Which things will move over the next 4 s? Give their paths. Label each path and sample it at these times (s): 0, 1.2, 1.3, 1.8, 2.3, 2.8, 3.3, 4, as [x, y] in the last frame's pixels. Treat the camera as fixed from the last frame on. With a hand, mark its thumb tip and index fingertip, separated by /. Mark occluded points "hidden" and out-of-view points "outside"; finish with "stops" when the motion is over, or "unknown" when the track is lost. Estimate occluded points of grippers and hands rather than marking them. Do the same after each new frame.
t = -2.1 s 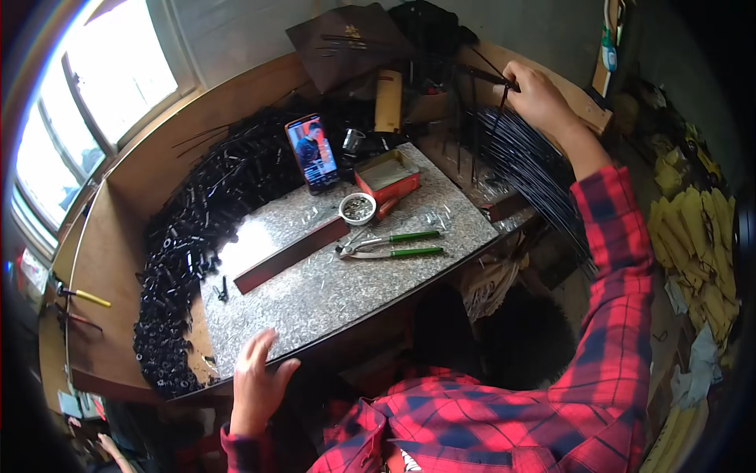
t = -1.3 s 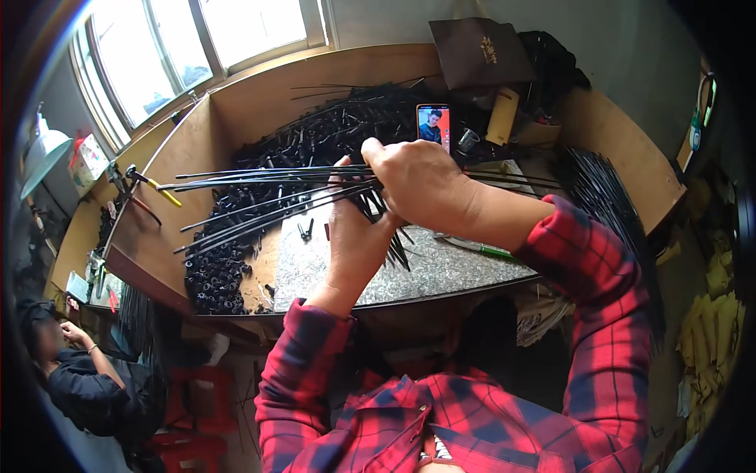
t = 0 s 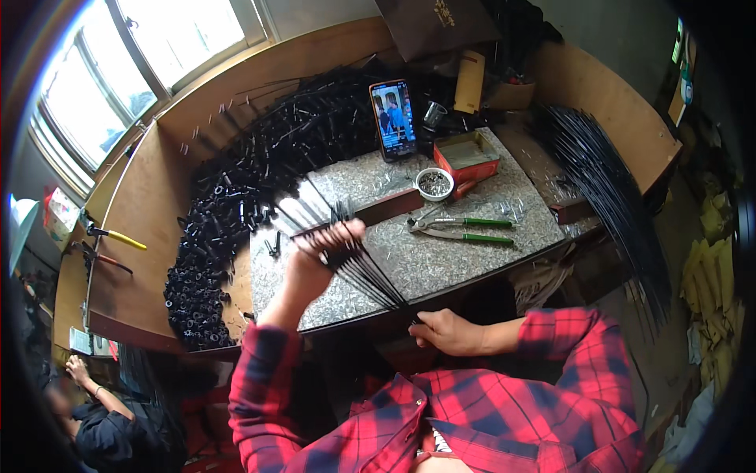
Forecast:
single black umbrella rib: hidden [405, 252] [408, 252] [581, 161] hidden hidden hidden hidden
left hand: [350, 253]/[354, 228] [399, 323]/[385, 274] [399, 322]/[385, 274] [392, 326]/[374, 265] [393, 321]/[374, 264] unknown
right hand: [410, 327]/[421, 332] [441, 303]/[440, 299] [449, 296]/[447, 293] [567, 145]/[566, 134] [479, 141]/[478, 137] [483, 157]/[481, 155] [426, 152]/[416, 147] [382, 197]/[366, 194]

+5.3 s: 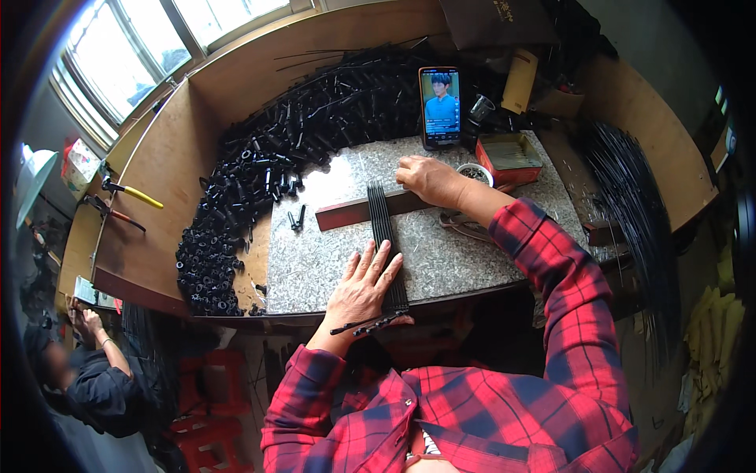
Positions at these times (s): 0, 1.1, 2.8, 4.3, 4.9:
thin silver wire: hidden hidden [394, 184] [376, 182] hidden
right hand: [408, 181]/[403, 181] [522, 161]/[519, 155] [411, 181]/[405, 179] [402, 179]/[382, 177] [520, 157]/[517, 155]

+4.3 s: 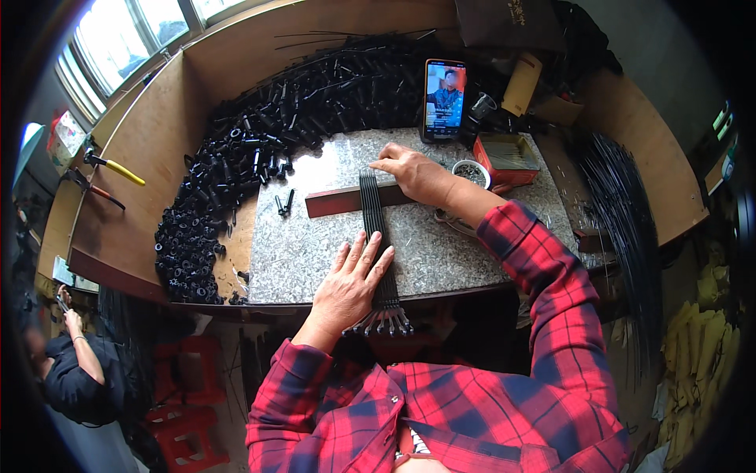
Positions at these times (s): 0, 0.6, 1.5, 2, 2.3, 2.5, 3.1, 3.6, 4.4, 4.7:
bundle of black umbrella ribs: [376, 233] [373, 233] [389, 267] [384, 269] [385, 270] [386, 269] [385, 266] stops
thin silver wire: hidden hidden [449, 235] [422, 272] [421, 277] [420, 277] [424, 281] [418, 289] [403, 292] [402, 288]
left hand: [370, 282]/[391, 248] [373, 290]/[391, 247] [398, 307]/[400, 281] [398, 297]/[404, 275] [402, 298]/[408, 276] [403, 296]/[410, 273] [403, 298]/[407, 275] [408, 308]/[409, 280] [413, 315]/[396, 266] [402, 328]/[389, 263]
right hand: [396, 170]/[376, 166] [514, 159]/[510, 156] [482, 237]/[471, 225] [477, 281]/[445, 268] [472, 284]/[443, 271] [473, 283]/[443, 270] [469, 280]/[453, 276] [458, 289]/[439, 282] [445, 298]/[417, 283] [448, 289]/[426, 281]

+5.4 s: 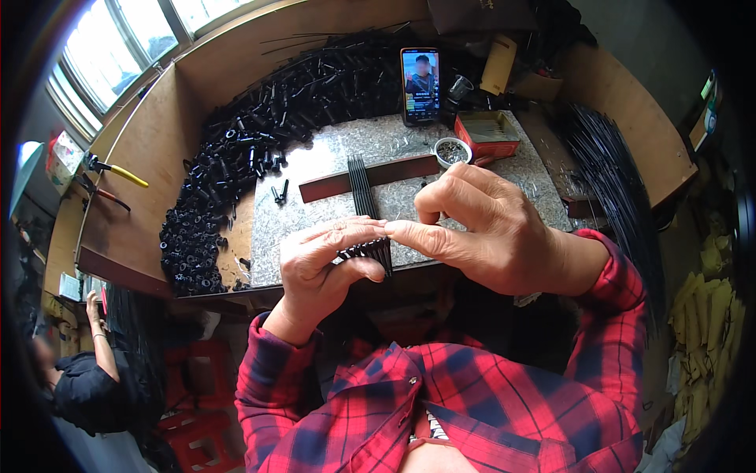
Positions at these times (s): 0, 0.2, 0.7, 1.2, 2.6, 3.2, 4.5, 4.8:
bundle of black umbrella ribs: [366, 215] [367, 213] [364, 204] [369, 211] [338, 244] [374, 269] [395, 274] [440, 274]
thin silver wire: [376, 241] [348, 256] [345, 272] [316, 288] hidden hidden hidden hidden
left hand: [388, 273]/[378, 229] [400, 284]/[385, 234] [390, 280]/[388, 252] [392, 279]/[396, 233] [340, 205]/[344, 208] [321, 264]/[348, 253] [389, 241]/[373, 170] [435, 282]/[424, 204]
right hand: [427, 245]/[404, 226] [414, 253]/[387, 228] [387, 281]/[389, 255] [367, 292]/[366, 268] [436, 82]/[427, 50] [418, 236]/[386, 248] [379, 311]/[384, 303] [402, 286]/[377, 279]

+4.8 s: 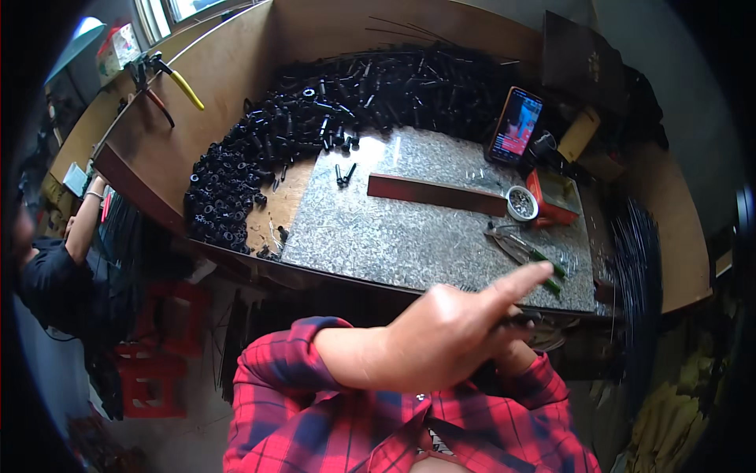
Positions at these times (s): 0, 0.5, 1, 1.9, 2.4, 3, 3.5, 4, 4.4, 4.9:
bundle of black umbrella ribs: [510, 322] [449, 307] [434, 318] [431, 323] [432, 322] [431, 323] [430, 322] [429, 322] [427, 323] [422, 322]
thin silver wire: hidden [442, 265] [432, 257] [429, 259] [434, 256] [433, 256] [431, 256] [431, 259] [429, 257] [421, 258]
thin silver wire: hidden [437, 274] [426, 264] [425, 267] [430, 264] [429, 263] [428, 264] [427, 266] [424, 264] [420, 266]
black plastic umbrella top notch: hidden hidden [347, 137] [422, 216] [420, 236] [423, 244] [425, 247] [426, 248] [426, 248] [417, 249]
left hand: [514, 331]/[541, 259] [355, 153]/[352, 152] [348, 145]/[347, 140] [423, 216]/[424, 197] [414, 239]/[419, 214] [414, 245]/[422, 223] [416, 246]/[425, 223] [416, 250]/[427, 229] [412, 263]/[424, 246] [418, 269]/[420, 248]
right hand: [459, 319]/[430, 302] [442, 284]/[441, 293] [430, 286]/[431, 293] [423, 291]/[426, 295] [434, 285]/[427, 294] [432, 283]/[427, 293] [431, 284]/[425, 294] [425, 287]/[422, 294] [425, 286]/[420, 294] [416, 293]/[413, 289]

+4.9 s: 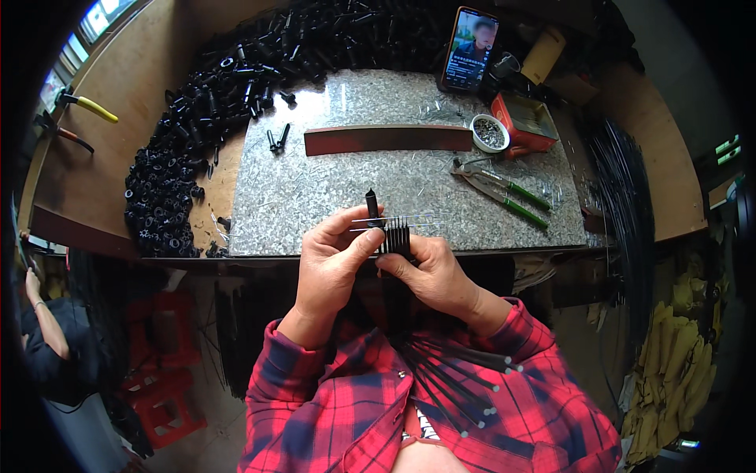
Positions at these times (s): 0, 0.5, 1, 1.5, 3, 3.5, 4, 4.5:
left hand: [378, 234]/[377, 207] [371, 239]/[374, 210] [361, 231]/[374, 213] [353, 227]/[379, 213] [352, 225]/[376, 211] [351, 225]/[375, 213] [350, 226]/[379, 213] [358, 228]/[382, 216]

